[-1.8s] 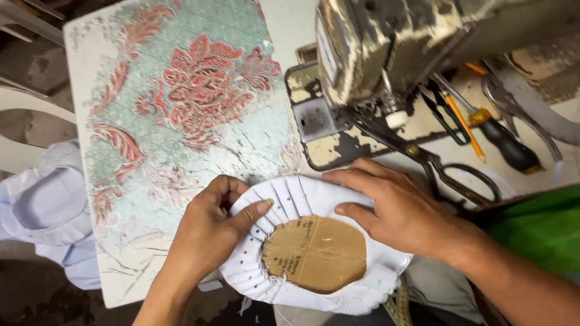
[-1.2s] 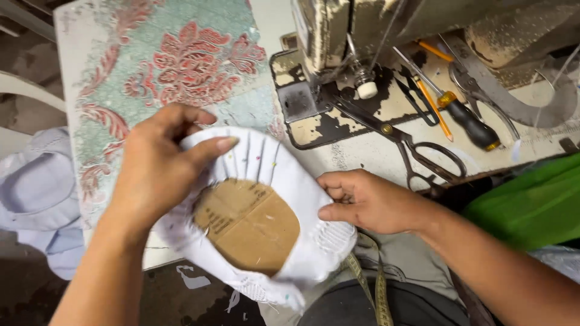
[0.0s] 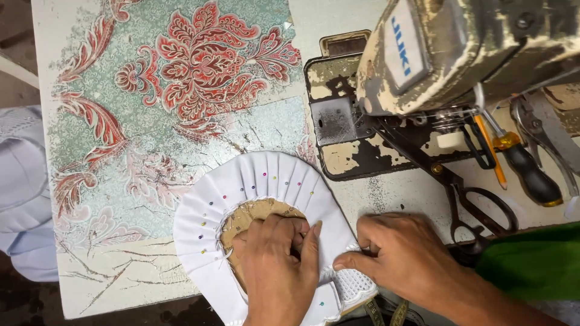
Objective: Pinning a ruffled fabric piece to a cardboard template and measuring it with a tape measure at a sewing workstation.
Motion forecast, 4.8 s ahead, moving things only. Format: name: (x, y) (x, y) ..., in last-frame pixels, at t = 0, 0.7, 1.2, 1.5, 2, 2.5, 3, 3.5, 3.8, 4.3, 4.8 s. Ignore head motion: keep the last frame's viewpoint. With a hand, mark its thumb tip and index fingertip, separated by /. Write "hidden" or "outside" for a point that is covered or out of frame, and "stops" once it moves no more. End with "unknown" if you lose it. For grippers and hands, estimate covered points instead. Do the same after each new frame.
white pleated fabric pinned on cardboard template: (270, 240) (268, 237) (266, 237) (267, 238) (267, 241) (268, 241) (269, 250) (270, 255) (269, 255) (268, 251) (271, 246)
left hand: (319, 227)/(307, 238) (314, 217)/(304, 229) (310, 217)/(302, 232) (310, 218)/(301, 231) (309, 218)/(300, 234) (309, 220)/(300, 233) (305, 234)/(296, 223) (301, 234)/(294, 219) (299, 235)/(295, 219) (301, 228)/(291, 220) (307, 217)/(299, 201)
right hand: (336, 267)/(372, 251) (334, 269)/(370, 249) (334, 266)/(321, 207) (323, 208)/(317, 190) (313, 189)/(309, 192) (344, 231)/(317, 215) (343, 250)/(316, 220) (345, 254)/(310, 227) stops

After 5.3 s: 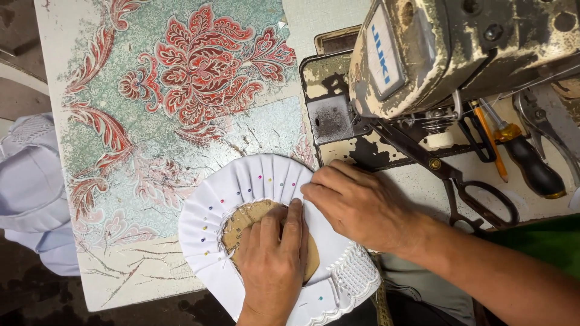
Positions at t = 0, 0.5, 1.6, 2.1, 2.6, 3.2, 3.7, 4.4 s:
left hand: (301, 213)/(296, 200) (301, 216)/(295, 202) (298, 210)/(293, 199) (295, 213)/(295, 196) (303, 201)/(294, 196) (295, 201)/(292, 204) (296, 206)/(298, 199) (292, 212)/(298, 186)
right hand: (310, 193)/(309, 193) (339, 199)/(337, 198) (332, 235)/(304, 217) (334, 242)/(303, 219) (337, 243)/(306, 223) (339, 243)/(314, 233) (340, 241)/(307, 227) (336, 227)/(314, 214)

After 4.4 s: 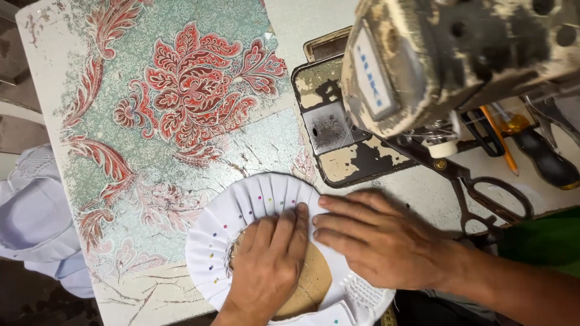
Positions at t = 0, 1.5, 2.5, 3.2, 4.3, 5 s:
white pleated fabric pinned on cardboard template: (285, 258) (319, 298) (345, 313) outside outside outside
left hand: (296, 232)/(300, 203) (308, 262)/(291, 213) (319, 284)/(299, 259) (318, 293)/(301, 266) (318, 297)/(305, 262) (312, 287)/(301, 253)
right hand: (342, 243)/(318, 231) (314, 246)/(313, 224) (389, 197)/(388, 203) (364, 290)/(371, 291) (366, 295)/(364, 297) (354, 302)/(356, 304)

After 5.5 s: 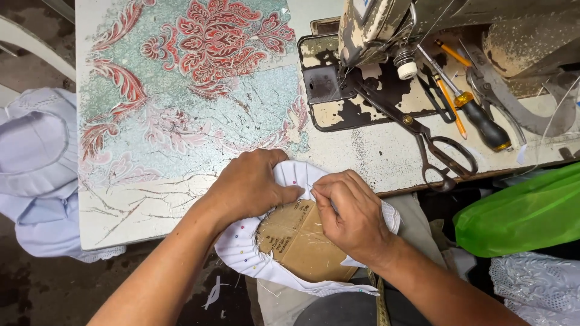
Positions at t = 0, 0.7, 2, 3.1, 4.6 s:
white pleated fabric pinned on cardboard template: (304, 231) (303, 227) (300, 224) (302, 224) (262, 202)
left hand: (296, 190)/(285, 170) (299, 193)/(288, 177) (296, 190)/(287, 173) (298, 192)/(287, 178) (293, 154)/(286, 107)
right hand: (316, 189)/(319, 196) (317, 179)/(315, 185) (311, 179)/(307, 186) (318, 187)/(317, 192) (321, 224)/(304, 194)

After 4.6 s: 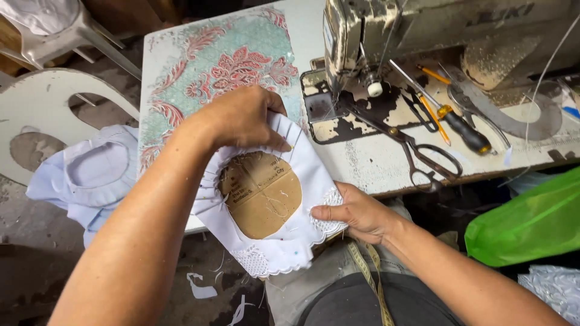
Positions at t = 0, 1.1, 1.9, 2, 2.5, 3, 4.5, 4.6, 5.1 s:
white pleated fabric pinned on cardboard template: (266, 195) (278, 158) (276, 153) (276, 154) (278, 148) (276, 172) (280, 177) (281, 166) (278, 160)
left hand: (285, 154)/(282, 122) (298, 192)/(294, 182) (269, 183)/(273, 193) (269, 184)/(273, 193) (271, 181)/(276, 194) (313, 183)/(315, 189) (324, 186)/(320, 172) (322, 181)/(319, 170) (310, 173)/(315, 167)
right hand: (314, 215)/(302, 193) (327, 200)/(315, 180) (325, 197)/(315, 184) (325, 198)/(314, 184) (368, 204)/(359, 212) (352, 149)/(347, 157) (350, 179)/(343, 157) (344, 168)/(331, 155) (339, 141)/(328, 134)

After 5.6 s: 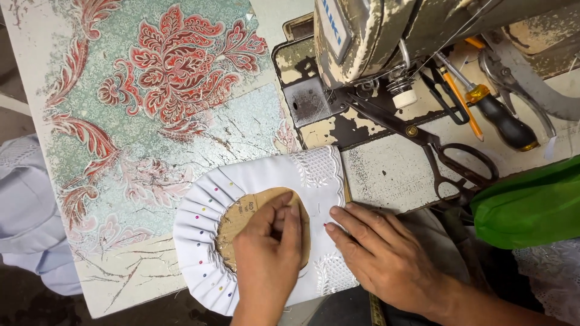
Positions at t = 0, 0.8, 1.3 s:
white pleated fabric pinned on cardboard template: (265, 231) (273, 227) (290, 211)
left hand: (294, 209)/(292, 197) (305, 189)/(307, 201) (322, 178)/(318, 182)
right hand: (342, 245)/(327, 226) (361, 232)/(356, 220) (361, 200)/(359, 173)

